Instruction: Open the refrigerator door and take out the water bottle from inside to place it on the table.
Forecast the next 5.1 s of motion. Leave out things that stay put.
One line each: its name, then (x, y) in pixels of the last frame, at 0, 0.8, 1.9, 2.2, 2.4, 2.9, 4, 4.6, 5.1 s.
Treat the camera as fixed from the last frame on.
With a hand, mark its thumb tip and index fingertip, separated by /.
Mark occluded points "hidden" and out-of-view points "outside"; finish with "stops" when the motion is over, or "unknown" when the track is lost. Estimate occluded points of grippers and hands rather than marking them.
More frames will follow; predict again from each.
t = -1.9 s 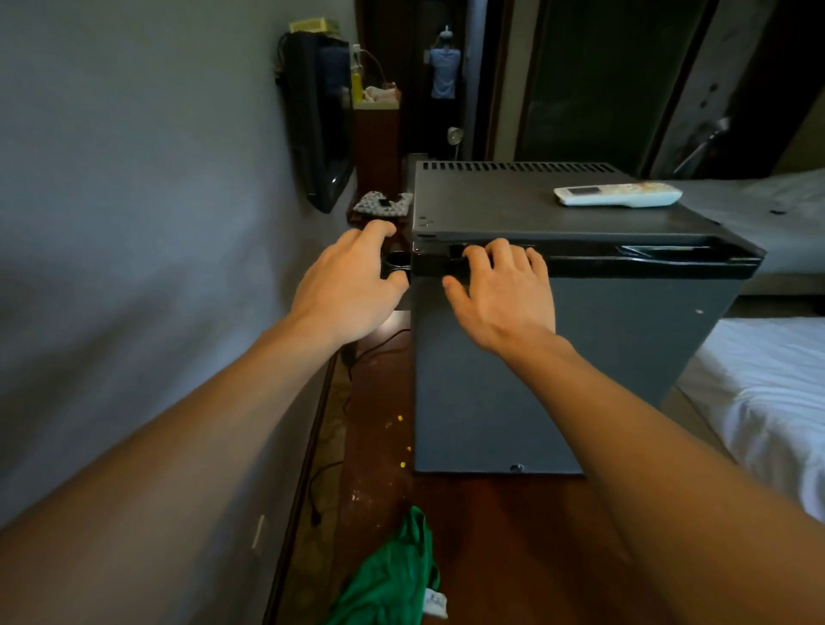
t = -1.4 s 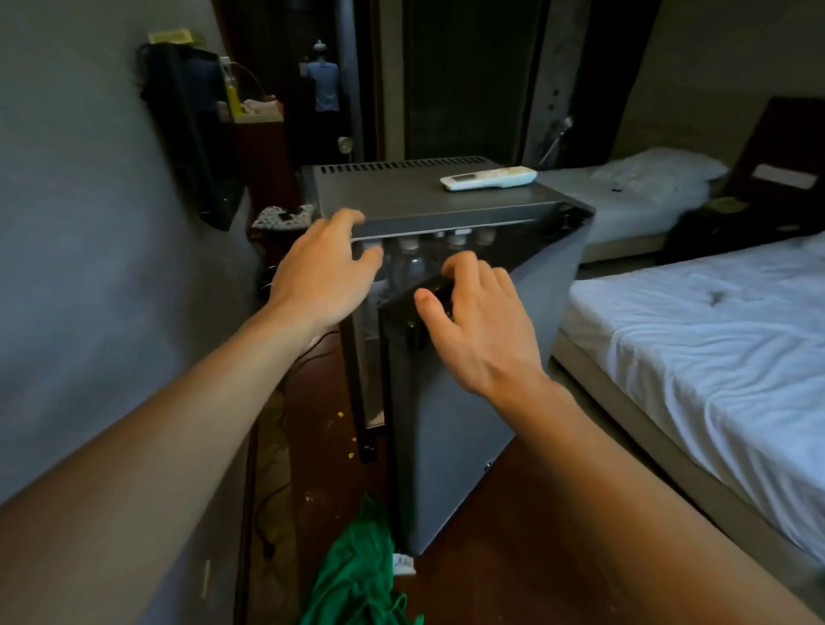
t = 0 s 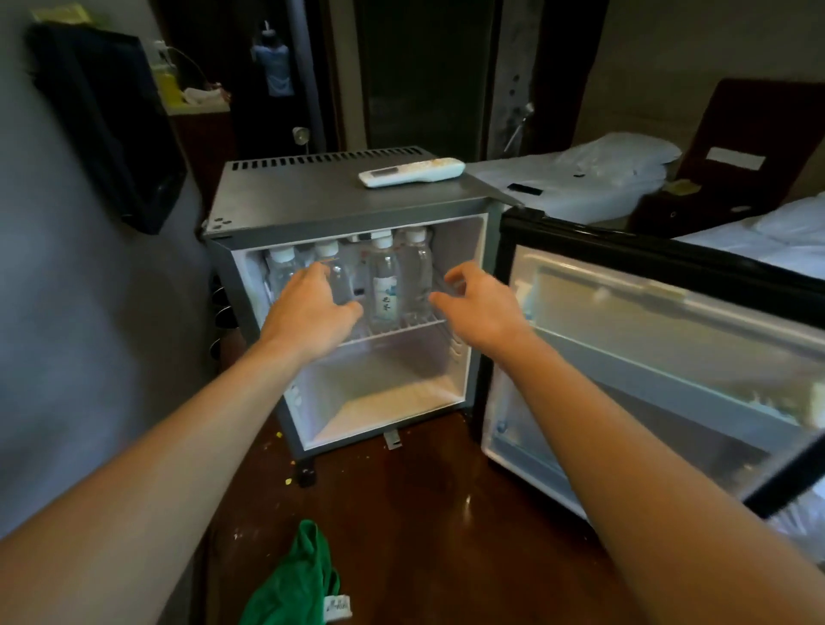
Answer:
clear water bottle with white cap: (333, 277) (344, 290) (256, 458) (236, 489) (235, 482) (243, 471) (230, 488) (237, 495) (237, 495)
clear water bottle with blue label: (383, 281) (386, 274) (301, 445) (280, 467) (275, 462) (271, 456) (264, 476) (272, 476) (272, 476)
clear water bottle with blue label: (284, 274) (284, 274) (284, 274) (284, 274) (284, 274) (284, 274) (284, 274) (284, 274) (302, 298)
left hand: (359, 299)/(331, 272) (346, 254)/(337, 255) (274, 436)/(255, 426) (245, 471)/(229, 457) (238, 468)/(224, 453) (238, 455)/(233, 447) (224, 469)/(223, 460) (293, 347)/(294, 342) (304, 258)/(278, 253)
right hand: (430, 291)/(446, 273) (373, 255)/(392, 238) (284, 424)/(291, 401) (266, 450)/(264, 432) (266, 451)/(263, 435) (264, 444)/(256, 427) (252, 452)/(251, 436) (319, 364)/(316, 358) (405, 235)/(424, 239)

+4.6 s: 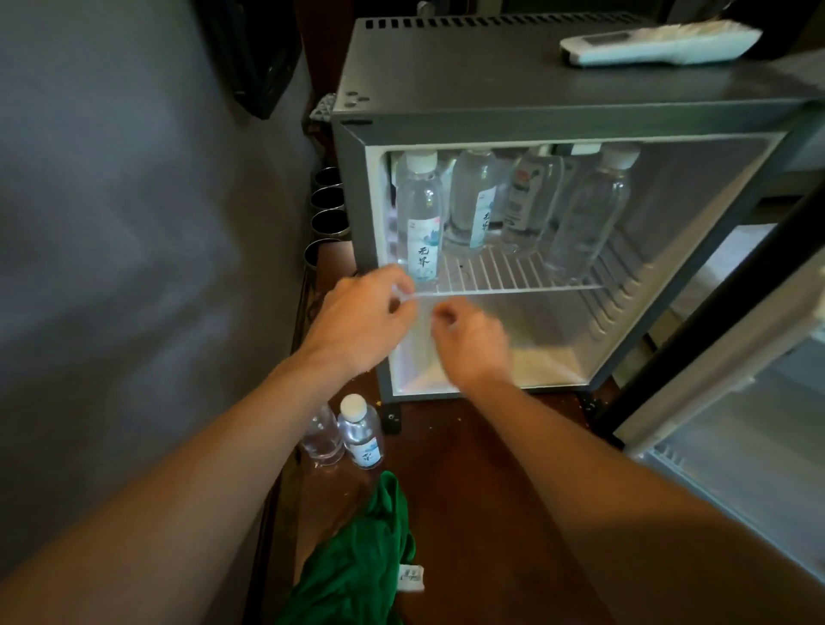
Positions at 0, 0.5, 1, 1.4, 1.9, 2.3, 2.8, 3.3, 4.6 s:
clear water bottle with blue label: (420, 219) (423, 229) (479, 336) (433, 485) (438, 494) stops
clear water bottle with white cap: (590, 215) (582, 220) (532, 313) (482, 483) (489, 490) stops
clear water bottle with white cap: hidden hidden (411, 185) (411, 185) (411, 185) (411, 185) (424, 233) (467, 245) (502, 569)
clear water bottle with blue label: (473, 200) (473, 200) (473, 200) (473, 200) (473, 200) (473, 200) (469, 220) (533, 243) (576, 578)
left hand: (414, 298)/(416, 290) (443, 171)/(408, 160) (517, 319)/(499, 295) (449, 482)/(438, 459) (440, 494)/(452, 440) (489, 226)/(458, 180) (447, 148)/(421, 163) (512, 190)/(480, 185) (533, 580)/(525, 554)
right hand: (436, 320)/(432, 309) (595, 155)/(617, 165) (520, 289)/(531, 250) (482, 462)/(484, 435) (465, 478)/(477, 463) (521, 254)/(530, 242) (453, 158)/(466, 164) (514, 192)/(542, 190) (594, 589)/(595, 549)

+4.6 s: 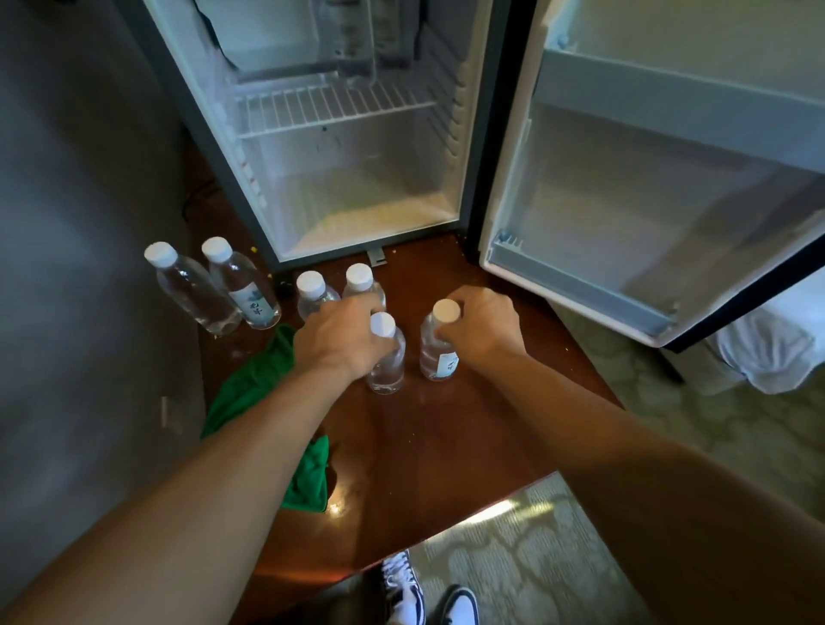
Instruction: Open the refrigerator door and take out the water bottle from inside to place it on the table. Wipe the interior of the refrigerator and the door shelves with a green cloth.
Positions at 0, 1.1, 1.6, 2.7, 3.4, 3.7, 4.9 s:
green cloth: (264, 399) (264, 399) (264, 399) (264, 399) (264, 399) (264, 399) (298, 445)
clear water bottle with white cap: (348, 36) (348, 36) (354, 38) (453, 330) (471, 398) (461, 402) (461, 402)
clear water bottle with white cap: (393, 31) (393, 31) (392, 41) (526, 301) (518, 392) stops
left hand: (393, 334)/(384, 318) outside outside (510, 294)/(464, 268) (490, 382)/(474, 364) (428, 393)/(429, 358) (186, 349)/(188, 316)
right hand: (443, 330)/(445, 306) outside outside (496, 251)/(526, 229) (519, 374)/(520, 347) (485, 328)/(500, 292) (263, 449)/(253, 403)

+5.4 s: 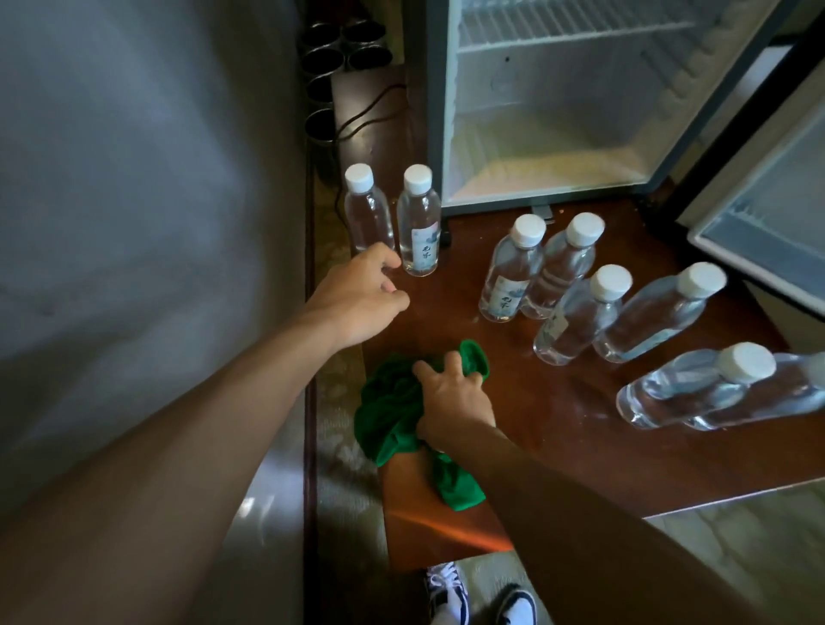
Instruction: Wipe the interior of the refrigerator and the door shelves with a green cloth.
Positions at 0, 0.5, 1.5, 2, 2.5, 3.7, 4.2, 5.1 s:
green cloth: (419, 419) (457, 222) (543, 78) (470, 92) (597, 77) (439, 103) (436, 94) (434, 104)
left hand: (412, 291)/(409, 260) outside outside outside outside outside outside outside
right hand: (426, 422)/(416, 365) (466, 116)/(493, 49) outside (467, 8)/outside outside outside outside outside

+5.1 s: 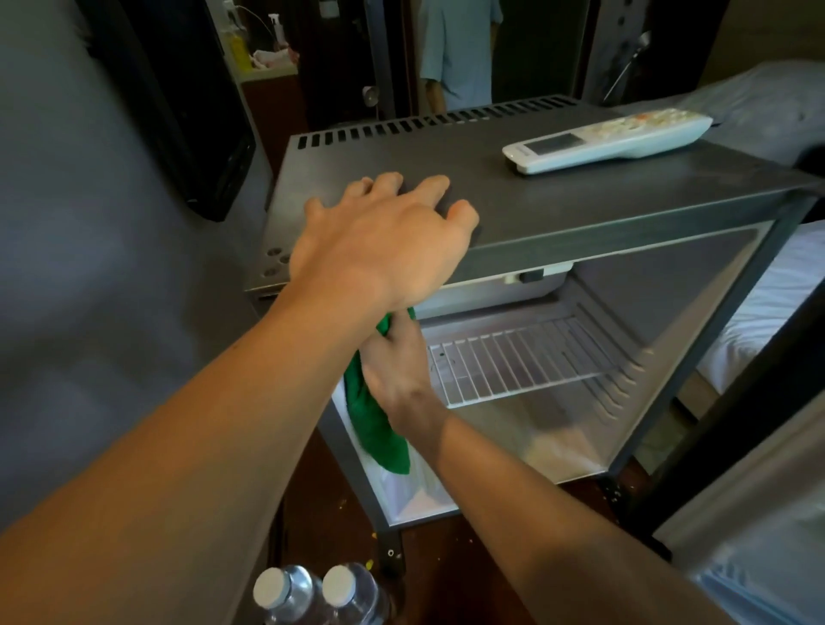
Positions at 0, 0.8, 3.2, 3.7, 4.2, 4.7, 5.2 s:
green cloth: (374, 406) (388, 380) (471, 319) (451, 331) (428, 345) (611, 334) (617, 322)
right hand: (346, 313)/(355, 307) (364, 343)/(385, 313) (525, 267)/(564, 245) unknown

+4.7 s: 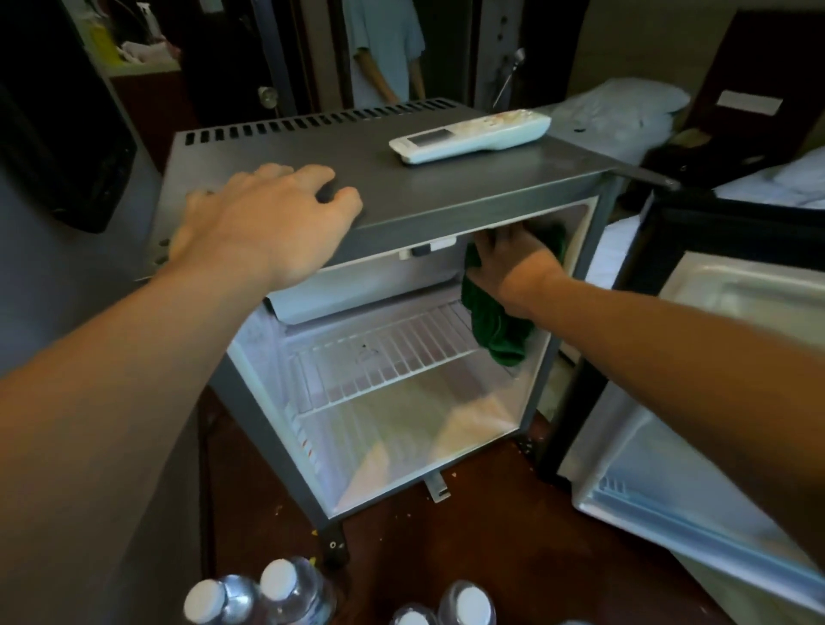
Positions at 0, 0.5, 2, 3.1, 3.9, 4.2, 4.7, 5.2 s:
green cloth: (503, 303) (506, 292) (442, 409) (354, 494) (431, 409) (382, 457) (427, 433) (362, 489)
left hand: (349, 181)/(329, 164) (351, 180)/(329, 163) (395, 352)/(380, 319) stops
right hand: (490, 274)/(467, 245) (488, 252)/(470, 224) (446, 412)/(447, 372) (358, 471)/(347, 443) (438, 416)/(449, 393) (356, 430)/(362, 416) (448, 418)/(442, 386) (354, 467)/(342, 436)

